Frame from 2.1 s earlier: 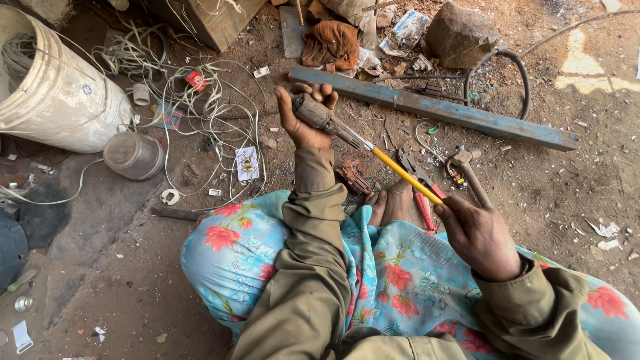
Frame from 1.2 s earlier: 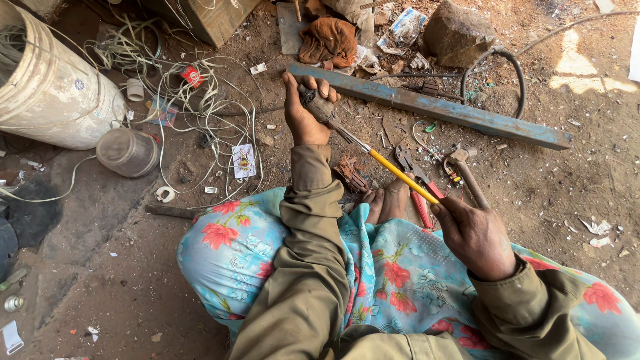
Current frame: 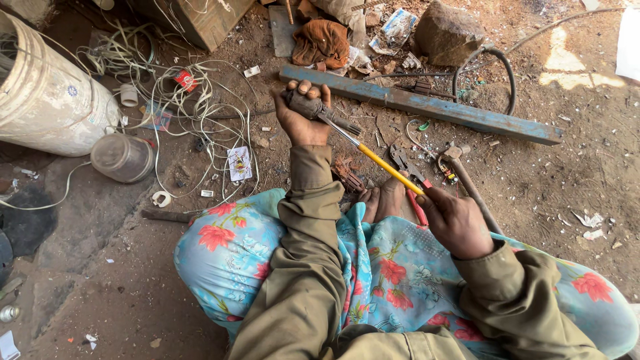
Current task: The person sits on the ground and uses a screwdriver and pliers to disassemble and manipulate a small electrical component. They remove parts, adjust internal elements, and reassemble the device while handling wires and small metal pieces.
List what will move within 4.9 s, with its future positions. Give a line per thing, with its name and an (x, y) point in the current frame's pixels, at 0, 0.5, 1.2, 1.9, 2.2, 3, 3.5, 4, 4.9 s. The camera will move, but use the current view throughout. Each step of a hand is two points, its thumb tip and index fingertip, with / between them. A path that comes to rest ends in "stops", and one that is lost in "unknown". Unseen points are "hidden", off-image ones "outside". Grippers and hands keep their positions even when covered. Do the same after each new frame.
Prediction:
yellow-handled screwdriver: (397, 175) (405, 168) (385, 169) (379, 178) (380, 177) (380, 174) (433, 147) (571, 188) (579, 214)
small dark motor armature: (311, 108) (317, 103) (296, 118) (294, 122) (296, 121) (299, 120) (310, 117) (395, 131) (413, 139)
left hand: (270, 89)/(292, 89) (276, 85)/(304, 84) (244, 108)/(272, 100) (269, 89)/(287, 101) (274, 88)/(292, 101) (272, 86)/(292, 98) (278, 84)/(300, 92) (387, 93)/(398, 104) (412, 100)/(421, 114)
right hand: (421, 202)/(426, 204) (428, 193)/(432, 195) (408, 201)/(410, 203) (403, 201)/(407, 201) (406, 200)/(410, 204) (405, 198)/(411, 202) (430, 179)/(421, 181) (492, 173)/(505, 171) (491, 187)/(508, 186)

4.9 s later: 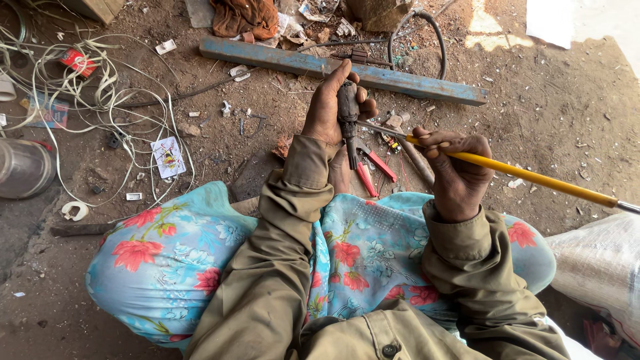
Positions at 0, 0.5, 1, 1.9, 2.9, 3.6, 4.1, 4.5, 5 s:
yellow-handled screwdriver: (510, 170) (475, 210) (465, 192) (368, 143) (364, 146) (370, 135) (376, 131) (375, 133) (350, 141)
small dark motor armature: (348, 108) (342, 101) (327, 104) (260, 88) (273, 91) (284, 81) (270, 88) (265, 85) (258, 81)
left hand: (342, 63)/(354, 79) (329, 61)/(341, 75) (312, 58)/(325, 73) (214, 59)/(260, 54) (226, 63)/(277, 59) (274, 64)/(281, 51) (248, 55)/(282, 57) (221, 64)/(257, 47) (214, 64)/(258, 50)
right hand: (430, 152)/(445, 149) (415, 169)/(418, 173) (415, 171)/(414, 161) (389, 161)/(391, 153) (382, 165)/(386, 161) (386, 155)/(388, 152) (392, 153)/(395, 146) (385, 157)/(384, 147) (367, 164)/(368, 150)

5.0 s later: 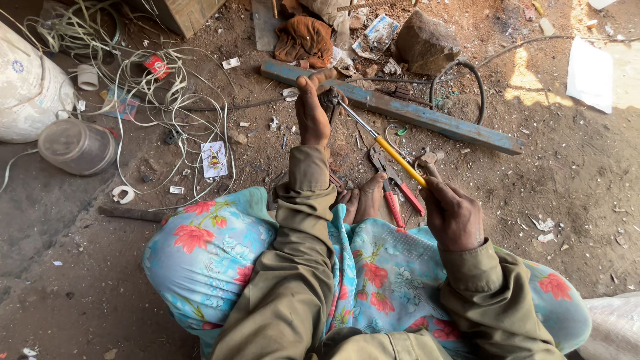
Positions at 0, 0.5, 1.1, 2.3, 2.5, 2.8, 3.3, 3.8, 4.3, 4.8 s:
yellow-handled screwdriver: (408, 168) (412, 176) (427, 182) (449, 154) (439, 168) (438, 167) (406, 177) (415, 182) (400, 186) (394, 189)
small dark motor armature: (330, 103) (318, 116) (323, 128) (434, 169) (430, 173) (390, 139) (314, 109) (318, 110) (310, 111) (311, 115)
left hand: (300, 83)/(334, 77) (325, 86)/(340, 99) (346, 103)/(351, 116) (441, 145)/(445, 124) (440, 136)/(448, 149) (393, 108)/(398, 116) (304, 82)/(308, 89) (314, 81)/(308, 82) (302, 86)/(294, 88) (301, 92)/(295, 96)
right hand: (422, 191)/(425, 178) (428, 196)/(431, 183) (444, 198)/(441, 188) (430, 179)/(451, 155) (434, 187)/(451, 162) (450, 186)/(458, 170) (427, 197)/(423, 180) (430, 200)/(428, 185) (416, 204)/(412, 192) (409, 210)/(404, 195)

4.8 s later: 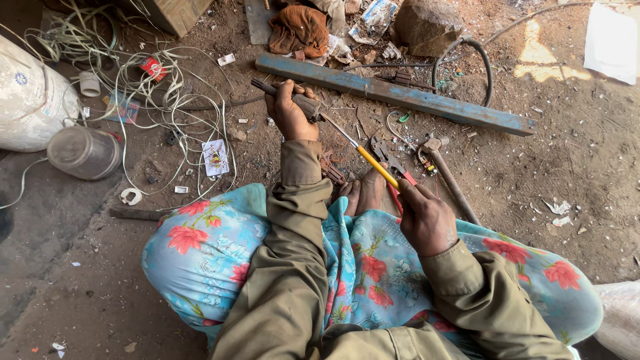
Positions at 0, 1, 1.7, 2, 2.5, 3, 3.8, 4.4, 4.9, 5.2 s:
yellow-handled screwdriver: (387, 176) (385, 169) (389, 175) (397, 176) (391, 192) (388, 194) (387, 193) (395, 174) (394, 176) (385, 181)
small dark motor armature: (301, 104) (299, 102) (303, 108) (306, 108) (301, 109) (301, 111) (336, 119) (313, 105) (313, 106) (308, 105)
left hand: (289, 82)/(283, 86) (288, 76)/(285, 79) (295, 74)/(306, 76) (308, 77)/(316, 79) (304, 78)/(309, 79) (305, 78)/(308, 78) (347, 89)/(352, 91) (303, 75)/(313, 82) (305, 74)/(312, 84) (302, 74)/(307, 82)
right hand: (403, 197)/(397, 182) (409, 189)/(403, 174) (415, 194)/(408, 176) (425, 194)/(414, 176) (406, 209)/(403, 190) (404, 209)/(391, 205) (423, 197)/(415, 182) (419, 188)/(415, 172) (421, 190)/(415, 175) (409, 197)/(404, 182)

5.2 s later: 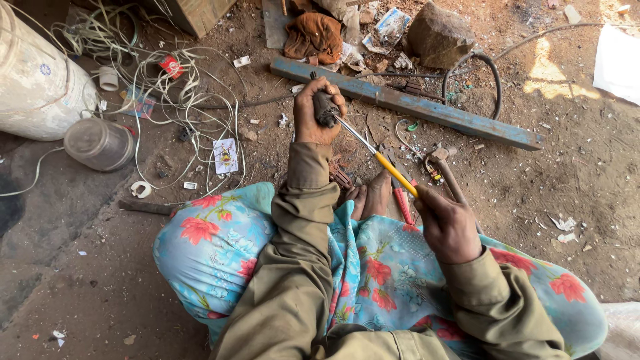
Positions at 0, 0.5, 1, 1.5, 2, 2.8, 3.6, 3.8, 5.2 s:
yellow-handled screwdriver: (404, 181) (428, 169) (454, 171) (441, 208) (441, 208) (441, 208) (441, 208) (441, 208) hidden
small dark motor armature: (324, 107) (328, 109) (360, 156) (362, 197) (366, 187) (365, 186) hidden hidden hidden
red-handled pliers: hidden hidden (396, 177) (396, 177) (398, 174) (420, 144) (415, 172) (416, 179) (401, 179)
left hand: (321, 77)/(325, 85) (318, 77)/(328, 82) (374, 133)/(372, 140) (379, 190)/(368, 201) (384, 183)/(368, 190) (377, 160)/(361, 182) (433, 139)/(405, 149) (423, 152)/(398, 162) (406, 155)/(396, 164)
right hand: (421, 202)/(417, 186) (438, 191)/(433, 182) (466, 186)/(464, 178) (427, 184)/(425, 165) (411, 182)/(418, 184) (440, 159)/(442, 160) (451, 174)/(428, 177) (434, 168)/(429, 171) (413, 167)/(409, 170)

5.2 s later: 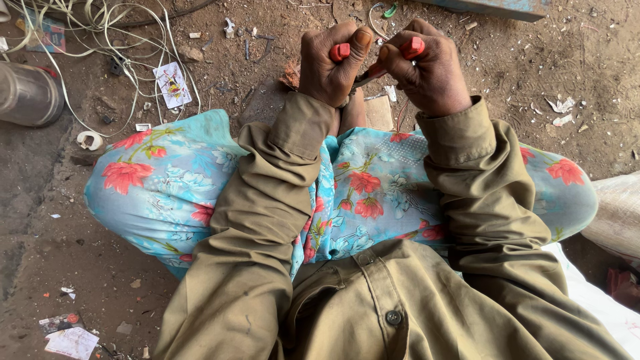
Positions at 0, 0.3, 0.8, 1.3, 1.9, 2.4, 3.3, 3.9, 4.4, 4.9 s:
red-handled pliers: (370, 70) (371, 70) (375, 72) (382, 67) (374, 66) (353, 84) (359, 55) (359, 69) stops
left hand: (370, 34)/(362, 52) (372, 34)/(358, 57) (380, 47)/(368, 64) (391, 33)/(376, 54) (395, 43)/(386, 24) (358, 15)/outside (367, 4)/(361, 6) (368, 1)/(343, 10) (372, 10)/(346, 18) (348, 9)/(360, 8)
right hand: (383, 53)/(379, 58) (384, 54)/(381, 64) (385, 63)/(386, 69) (389, 54)/(390, 64) (370, 65)/(362, 46) (341, 74)/(328, 5) (378, 27)/(363, 29) outside/(402, 39) (420, 10)/(398, 41) (375, 26)/(358, 23)

